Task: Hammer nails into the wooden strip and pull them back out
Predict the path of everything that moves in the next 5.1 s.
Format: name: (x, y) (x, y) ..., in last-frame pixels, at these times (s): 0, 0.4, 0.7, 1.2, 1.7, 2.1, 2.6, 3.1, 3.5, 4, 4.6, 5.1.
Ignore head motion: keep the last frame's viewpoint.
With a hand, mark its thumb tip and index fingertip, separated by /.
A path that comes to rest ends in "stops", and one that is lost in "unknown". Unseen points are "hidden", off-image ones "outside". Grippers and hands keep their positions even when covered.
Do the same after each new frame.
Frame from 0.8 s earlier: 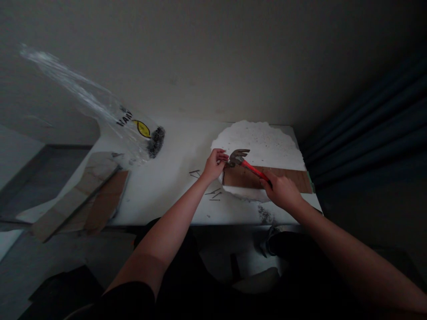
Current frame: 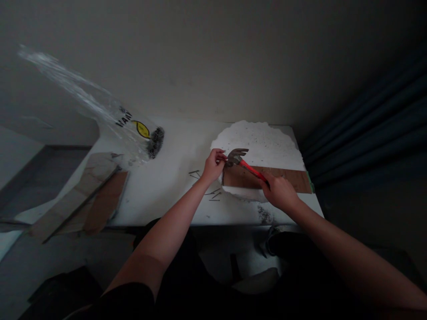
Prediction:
red-handled claw hammer: (253, 171) (255, 167) (258, 164) (263, 164) stops
small metal nail: hidden hidden hidden hidden hidden (203, 160) (233, 163) stops
left hand: (222, 162)/(223, 153) (223, 162)/(224, 153) (223, 158)/(223, 154) (207, 178)/(206, 176) (213, 178)/(212, 178) (206, 163)/(205, 162) (233, 162)/(233, 162) stops
right hand: (260, 180)/(260, 176) (261, 179)/(261, 175) (264, 176)/(264, 173) (268, 172)/(271, 172) (267, 172)/(270, 172) (267, 171)/(270, 172) (267, 172)/(271, 172) (267, 172)/(270, 172) (267, 172)/(270, 172) (267, 172)/(270, 172) (269, 171)/(271, 171) (269, 175)/(268, 172)

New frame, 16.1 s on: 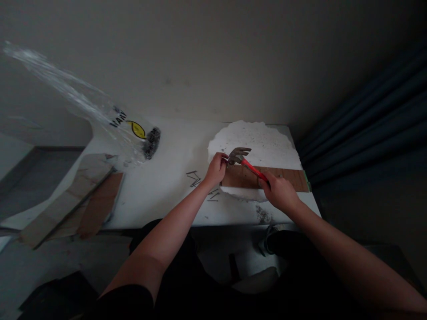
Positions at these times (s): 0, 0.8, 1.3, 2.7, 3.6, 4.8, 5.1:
red-handled claw hammer: (254, 171) (264, 164) (264, 165) (269, 161) (278, 157) (267, 160) (267, 160)
small metal nail: (228, 162) (203, 160) hidden hidden hidden hidden hidden
small metal nail: hidden hidden hidden (223, 168) (237, 163) stops
left hand: (222, 163)/(228, 158) (203, 162)/(203, 161) (207, 186)/(207, 182) (224, 171)/(222, 173) (237, 163)/(236, 163) stops
right hand: (261, 181)/(262, 178) (267, 173)/(270, 173) (265, 175)/(270, 175) (267, 168)/(271, 170) (277, 164)/(280, 166) (268, 166)/(271, 173) (268, 166)/(271, 173)

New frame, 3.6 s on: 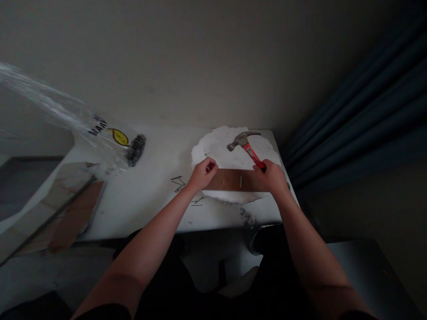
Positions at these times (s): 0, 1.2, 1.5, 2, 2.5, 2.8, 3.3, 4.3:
red-handled claw hammer: (256, 160) (246, 164) (246, 163) (246, 163) (247, 163) (247, 163) (241, 168) (241, 170)
left hand: (217, 168)/(216, 168) (215, 168)/(216, 166) (215, 168)/(217, 166) (215, 168)/(217, 166) (215, 168)/(217, 166) (215, 168)/(217, 164) (215, 169)/(211, 159) (215, 169)/(211, 159)
right hand: (255, 167)/(259, 169) (246, 169)/(251, 176) (246, 169)/(251, 176) (247, 169)/(251, 176) (248, 169)/(252, 176) (247, 169)/(252, 175) (240, 172)/(247, 176) (241, 173)/(246, 176)

